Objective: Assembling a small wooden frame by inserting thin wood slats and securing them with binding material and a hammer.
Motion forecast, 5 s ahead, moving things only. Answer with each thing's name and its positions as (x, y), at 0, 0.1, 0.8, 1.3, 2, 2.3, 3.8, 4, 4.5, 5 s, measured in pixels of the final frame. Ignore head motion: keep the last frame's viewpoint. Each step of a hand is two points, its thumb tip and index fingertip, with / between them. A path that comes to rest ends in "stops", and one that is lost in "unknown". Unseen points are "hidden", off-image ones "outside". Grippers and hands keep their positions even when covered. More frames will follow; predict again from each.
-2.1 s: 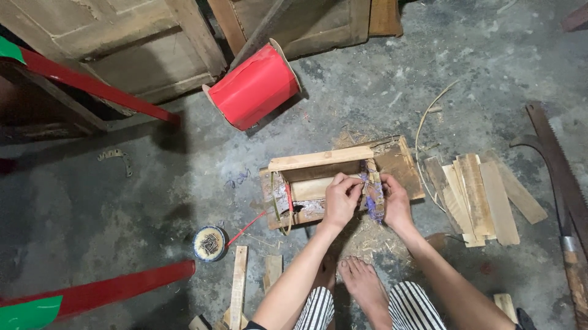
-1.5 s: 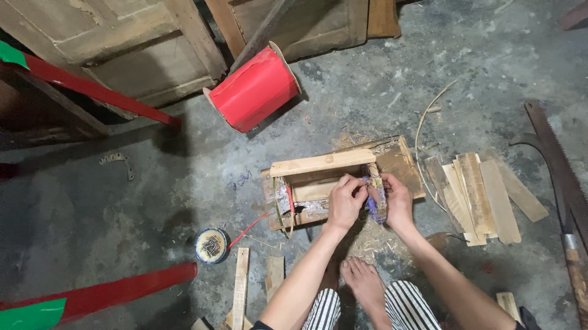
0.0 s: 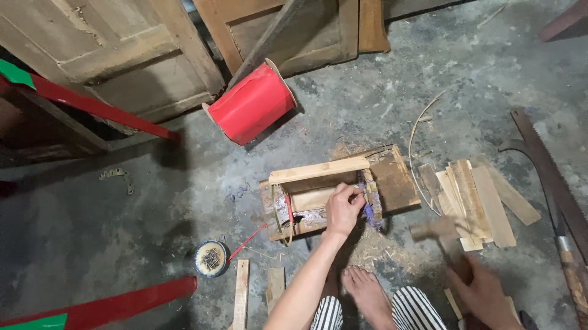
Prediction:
claw hammer with wooden handle: (452, 249) (449, 229) (405, 218) (407, 218) (402, 216) (405, 221) (410, 218) (410, 215) (414, 206) (381, 209)
left hand: (362, 196)/(363, 195) (363, 196)/(362, 193) (365, 199)/(363, 196) (365, 197)/(363, 196) (364, 200)/(363, 199) (365, 200)/(364, 196) (361, 213)/(367, 200) (369, 220)/(368, 196) (362, 222)/(366, 198) (357, 224)/(366, 202)
right hand: (449, 272)/(459, 258) (445, 257)/(453, 245) (405, 239)/(411, 216) (407, 235)/(408, 209) (405, 234)/(406, 211) (403, 240)/(409, 217) (409, 246)/(421, 221) (409, 243)/(416, 218) (411, 235)/(419, 205) (384, 234)/(389, 200)

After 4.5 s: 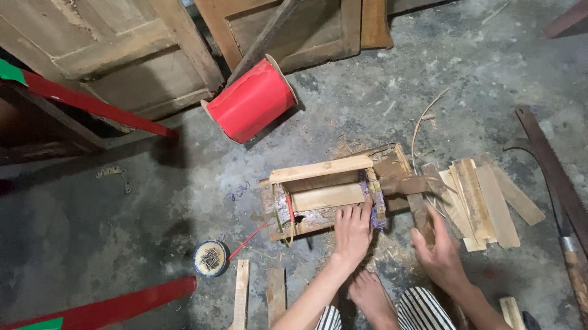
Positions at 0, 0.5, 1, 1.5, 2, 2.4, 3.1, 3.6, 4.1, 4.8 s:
claw hammer with wooden handle: (419, 207) (384, 210) (384, 209) (384, 208) (385, 207) (419, 213) (383, 206) (386, 205) (421, 213) (439, 265)
right hand: (415, 235)/(424, 205) (387, 234)/(392, 201) (388, 234)/(393, 201) (387, 234)/(393, 201) (390, 231)/(394, 199) (418, 240)/(428, 208) (386, 232)/(390, 199) (392, 230)/(393, 195) (421, 238)/(429, 208) (433, 282)/(450, 278)

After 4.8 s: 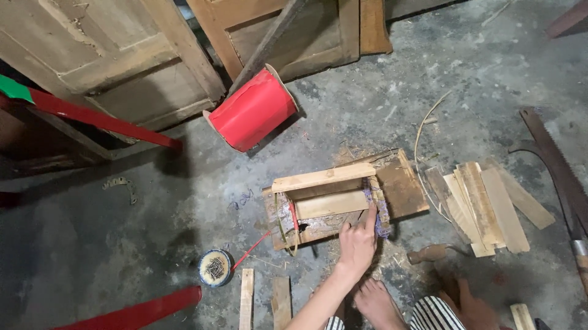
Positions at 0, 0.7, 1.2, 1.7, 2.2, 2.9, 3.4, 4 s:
claw hammer with wooden handle: (446, 273) (444, 229) (386, 221) (387, 220) (390, 221) (448, 283) (434, 283) (434, 283)
left hand: (367, 232)/(372, 203) (380, 232)/(372, 204) (371, 228)/(380, 212) (374, 228)/(380, 210) (373, 229)/(381, 211) (378, 229)/(380, 209) (380, 224)/(376, 207) (377, 229)/(383, 213)
right hand: (440, 289)/(458, 285) (443, 265)/(452, 237) (399, 249)/(401, 213) (402, 247)/(401, 212) (403, 247)/(402, 213) (453, 300)/(462, 282) (360, 310)/(360, 299) (372, 178)/(364, 165)

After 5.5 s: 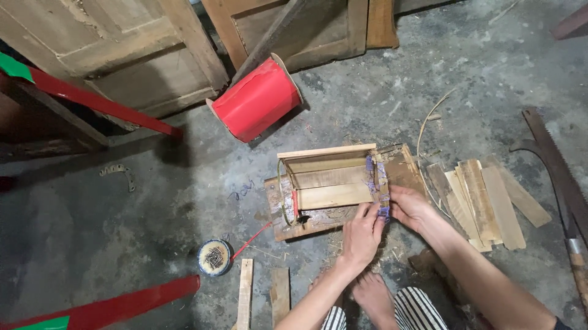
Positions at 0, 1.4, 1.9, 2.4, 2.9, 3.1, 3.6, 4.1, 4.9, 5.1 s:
left hand: (383, 219)/(384, 207) (382, 226)/(386, 210) (385, 231)/(386, 212) (330, 260)/(335, 249) (312, 224)/(292, 205) (304, 218)/(294, 203) (299, 219)/(294, 203) (299, 219)/(296, 211) stops
right hand: (382, 193)/(379, 186) (375, 195)/(374, 182) (369, 194)/(369, 188) (387, 181)/(374, 182) (372, 194)/(373, 187) (372, 194)/(373, 187) (371, 194)/(373, 188) (371, 195)/(373, 190) stops

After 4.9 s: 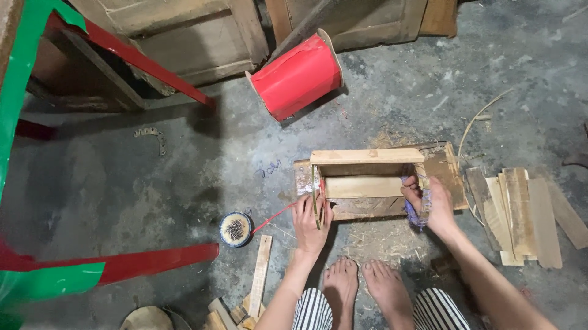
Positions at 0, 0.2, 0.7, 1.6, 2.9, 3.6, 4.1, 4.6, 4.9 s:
right hand: (403, 193)/(405, 186) (401, 195)/(403, 186) (423, 200)/(417, 182) (481, 188)/(470, 179) (341, 223)/(330, 198) (344, 223)/(327, 202) stops

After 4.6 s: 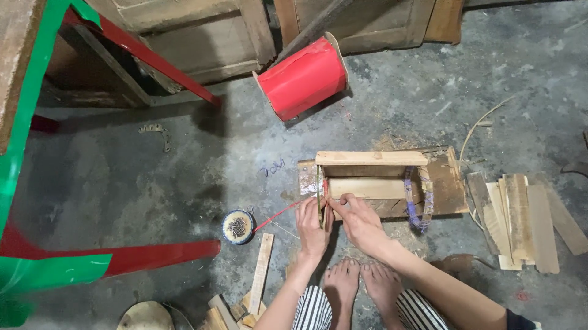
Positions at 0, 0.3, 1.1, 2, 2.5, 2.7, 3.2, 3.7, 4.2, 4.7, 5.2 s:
left hand: (328, 208)/(325, 203) (327, 209)/(325, 203) (254, 232)/(255, 221) (245, 226)/(238, 223) (238, 224)/(235, 223) (230, 228)/(229, 223) (237, 233)/(241, 229) (238, 230)/(238, 226) (245, 227)/(245, 224) (242, 223)/(240, 222) (234, 218)/(233, 215)

